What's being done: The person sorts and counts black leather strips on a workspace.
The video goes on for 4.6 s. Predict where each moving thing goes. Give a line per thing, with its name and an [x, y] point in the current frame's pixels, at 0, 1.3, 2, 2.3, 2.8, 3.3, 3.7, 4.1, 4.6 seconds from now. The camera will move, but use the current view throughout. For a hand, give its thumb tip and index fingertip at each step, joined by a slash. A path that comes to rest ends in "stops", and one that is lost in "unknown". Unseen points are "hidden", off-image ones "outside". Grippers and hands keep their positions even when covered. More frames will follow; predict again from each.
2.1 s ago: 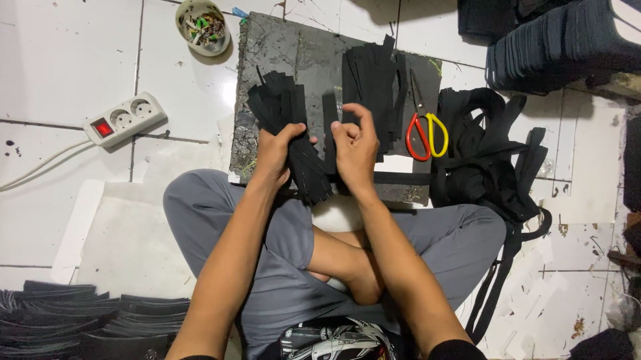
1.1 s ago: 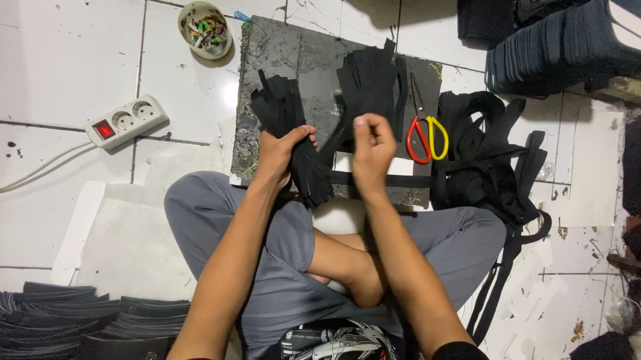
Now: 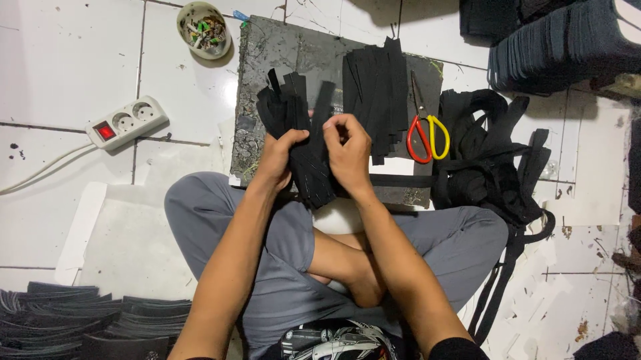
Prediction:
few black leather strips: [322, 115] [332, 135] [395, 123] [403, 105] hidden hidden hidden hidden hidden
right hand: [326, 125]/[328, 126] [330, 127]/[329, 126] [412, 102]/[414, 98] [408, 86]/[409, 80] [358, 128]/[362, 122] [319, 130]/[326, 134] [331, 129]/[337, 121] [329, 129]/[330, 124] [330, 128]/[333, 125]

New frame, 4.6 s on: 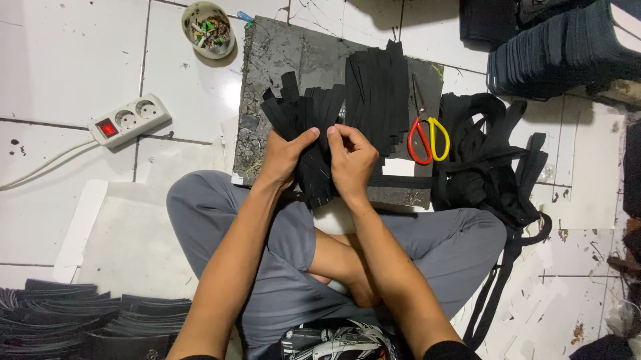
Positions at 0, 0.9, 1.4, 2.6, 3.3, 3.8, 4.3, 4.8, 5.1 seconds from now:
few black leather strips: hidden [356, 128] [405, 113] hidden hidden hidden hidden hidden hidden
few black leather strips: hidden hidden hidden [342, 118] [397, 102] hidden hidden hidden hidden
right hand: [331, 129]/[334, 126] [364, 128]/[372, 126] [412, 107]/[430, 93] [342, 128]/[338, 124] [398, 98]/[420, 79] [325, 131]/[329, 117] [333, 128]/[334, 126] [334, 130]/[340, 119] [326, 132]/[338, 117]

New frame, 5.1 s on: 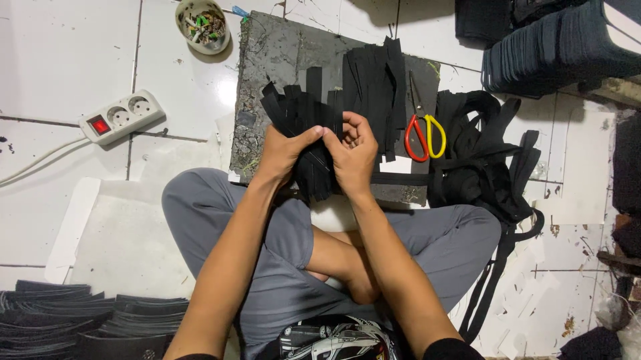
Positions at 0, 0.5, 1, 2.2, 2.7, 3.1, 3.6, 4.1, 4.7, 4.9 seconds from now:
few black leather strips: [335, 120] [341, 131] [413, 121] hidden hidden hidden hidden hidden hidden hidden
few black leather strips: hidden hidden hidden [347, 125] [335, 125] [392, 116] hidden hidden hidden hidden
few black leather strips: hidden hidden hidden hidden hidden hidden hidden [326, 123] [345, 138] [392, 125]
left hand: [318, 129]/[315, 120] [313, 126]/[309, 114] [308, 124]/[303, 111] [315, 129]/[316, 123] [319, 132]/[318, 125] [312, 134]/[315, 135] [313, 129]/[315, 127] [306, 122]/[308, 117] [314, 119]/[309, 116] [312, 118]/[306, 118]
right hand: [326, 130]/[337, 115] [345, 127]/[359, 116] [422, 105]/[440, 92] [347, 124]/[360, 112] [340, 115]/[339, 115] [411, 104]/[406, 105] [360, 116]/[373, 95] [324, 137]/[327, 131] [347, 139]/[350, 131] [388, 122]/[390, 119]

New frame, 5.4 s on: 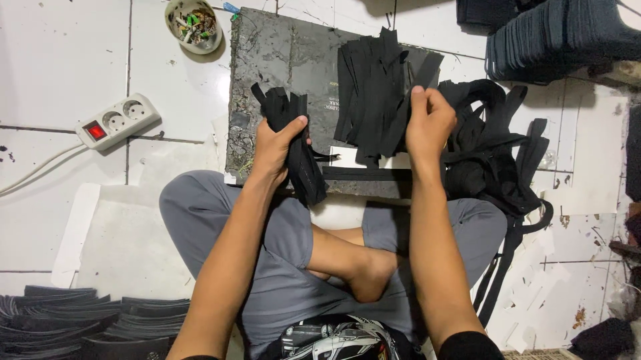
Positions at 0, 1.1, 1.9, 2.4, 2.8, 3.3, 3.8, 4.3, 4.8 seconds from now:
few black leather strips: hidden hidden hidden [338, 125] [399, 102] hidden hidden hidden hidden
left hand: [305, 120]/[299, 118] [300, 124]/[300, 115] [305, 120]/[305, 119] [306, 121]/[302, 123] [290, 115]/[292, 113] [296, 118]/[297, 114] stops
right hand: [418, 89]/[416, 102] [355, 117]/[360, 110] [325, 119]/[322, 117] [359, 103]/[354, 104] [410, 75]/[418, 68] [312, 129]/[315, 121] [313, 122]/[316, 120] [316, 125]/[316, 121] [320, 124]/[318, 122]

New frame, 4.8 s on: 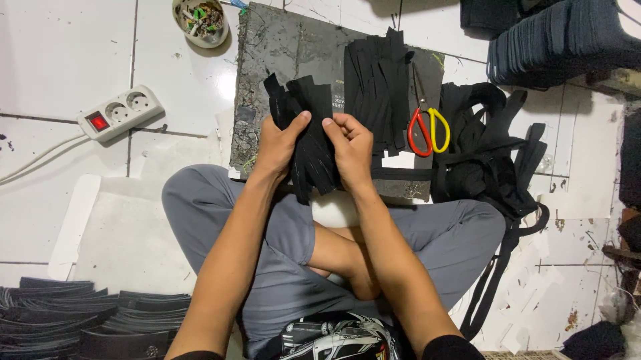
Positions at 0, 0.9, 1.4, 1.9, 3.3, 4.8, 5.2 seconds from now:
left hand: [306, 116]/[308, 118] [298, 111]/[299, 107] [300, 110]/[303, 110] [309, 115]/[309, 113] [311, 119]/[311, 118] [307, 115]/[306, 113] [313, 118]/[311, 115]
right hand: [326, 121]/[325, 119] [389, 115]/[403, 110] [402, 97]/[421, 83] [333, 121]/[332, 118] [324, 130]/[331, 120] [413, 83]/[444, 68] [330, 124]/[334, 117]

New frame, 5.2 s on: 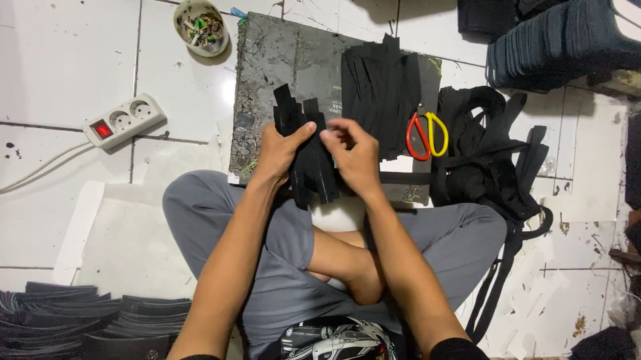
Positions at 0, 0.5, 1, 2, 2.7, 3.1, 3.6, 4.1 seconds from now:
bundle of black leather strips: [306, 147] [302, 145] [300, 146] [299, 145] [272, 133] [289, 131] [295, 130] [295, 130]
pile of black leather strips: [379, 95] [379, 95] [379, 95] [379, 95] [379, 95] [379, 95] [387, 110] [385, 103]
few black leather strips: hidden [337, 136] [405, 104] hidden hidden hidden hidden hidden
few black leather strips: hidden hidden hidden [330, 130] [382, 94] hidden hidden hidden
left hand: [312, 126]/[311, 124] [309, 122]/[310, 117] [305, 123]/[305, 113] [300, 133]/[309, 105] [276, 93]/[269, 75] [291, 97]/[258, 53] [372, 116]/[361, 96] [375, 106]/[373, 90]
right hand: [329, 132]/[334, 125] [344, 130]/[353, 119] [407, 94]/[432, 77] [314, 142]/[316, 142] [401, 100]/[405, 99] [407, 123]/[419, 108] [385, 119]/[411, 105] [388, 112]/[384, 109]

